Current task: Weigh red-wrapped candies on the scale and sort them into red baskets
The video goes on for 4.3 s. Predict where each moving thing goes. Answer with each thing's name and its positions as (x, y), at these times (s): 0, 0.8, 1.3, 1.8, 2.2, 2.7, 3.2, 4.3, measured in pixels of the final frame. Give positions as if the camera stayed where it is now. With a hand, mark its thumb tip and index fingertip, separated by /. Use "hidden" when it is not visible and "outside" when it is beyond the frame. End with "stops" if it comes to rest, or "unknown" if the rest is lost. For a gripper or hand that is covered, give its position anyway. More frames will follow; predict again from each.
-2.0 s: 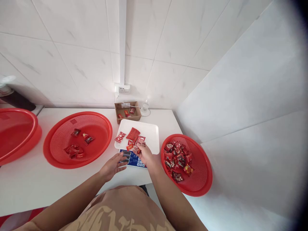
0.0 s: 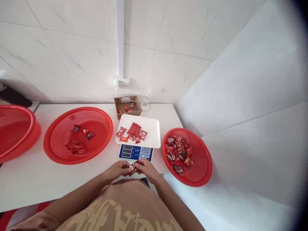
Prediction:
red plastic basket: (11, 132) (11, 132) (0, 131) (33, 119) (70, 120) (83, 127) stops
dark red and white candy: (132, 168) (170, 157) (170, 157) (170, 157) (169, 157) (170, 157) hidden hidden
left hand: (134, 168)/(130, 171) (72, 135)/(55, 127) (51, 143)/(38, 139) (42, 142)/(47, 135) (45, 141)/(57, 141) unknown
right hand: (133, 164)/(136, 166) (179, 155)/(180, 153) (174, 153)/(176, 151) (174, 153)/(175, 151) (173, 154)/(174, 153) (175, 155)/(174, 153) (166, 160)/(169, 153) (166, 162)/(167, 156)

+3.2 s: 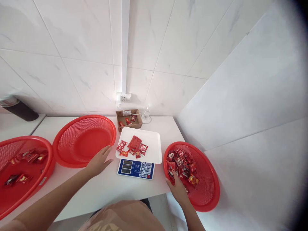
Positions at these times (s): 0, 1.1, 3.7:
left hand: (112, 158)/(113, 147) (124, 151)/(129, 146) (125, 152)/(122, 145)

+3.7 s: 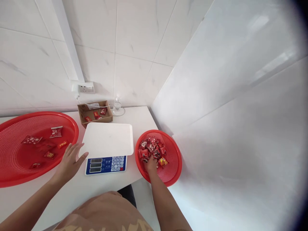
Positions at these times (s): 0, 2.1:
left hand: (86, 152)/(84, 145) (104, 160)/(105, 156)

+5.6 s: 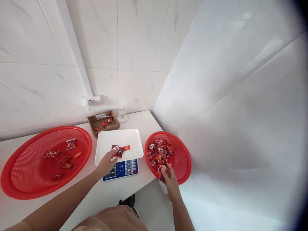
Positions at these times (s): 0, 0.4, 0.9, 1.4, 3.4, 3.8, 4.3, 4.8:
red and yellow snack packet: (165, 170) (130, 180) (123, 184) (115, 169) (106, 148) stops
left hand: (119, 158)/(118, 153) (124, 179)/(127, 177) (121, 179)/(123, 179) (113, 164)/(113, 166) (112, 189)/(111, 187) (117, 184)/(117, 183) (117, 182)/(117, 182) (114, 182)/(113, 182)
right hand: (162, 167)/(166, 163) (127, 183)/(132, 166) (127, 181)/(126, 183) (130, 181)/(129, 178) (223, 167)/(216, 153) (221, 167)/(215, 156) unknown

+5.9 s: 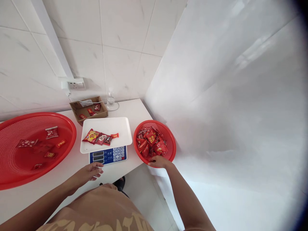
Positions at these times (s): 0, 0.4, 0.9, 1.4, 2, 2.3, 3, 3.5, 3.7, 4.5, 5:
red candy packet with white logo: (101, 139) (101, 139) (101, 139) (101, 139) (101, 139) (101, 139) (101, 139) (101, 139) (101, 139) (92, 143) (71, 154)
red and white candy packet: hidden hidden (123, 140) (110, 129) stops
left hand: (104, 167)/(103, 167) (102, 167)/(103, 168) (97, 170)/(98, 169) (86, 163)/(89, 160) (100, 139)/(101, 130) (113, 144)/(116, 133) (79, 144)/(79, 136) (74, 154)/(76, 145) (83, 152)/(85, 145) (89, 147)/(92, 144) (74, 153)/(74, 153)

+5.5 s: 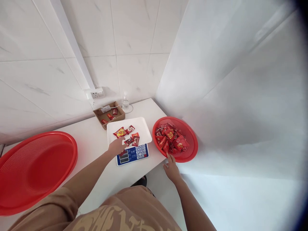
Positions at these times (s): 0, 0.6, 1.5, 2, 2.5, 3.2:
red candy packet with white logo: (123, 149) (125, 141) hidden hidden hidden hidden
left hand: (127, 144)/(125, 141) (126, 139)/(123, 135) (137, 135)/(136, 133) (131, 131)/(133, 129) unknown

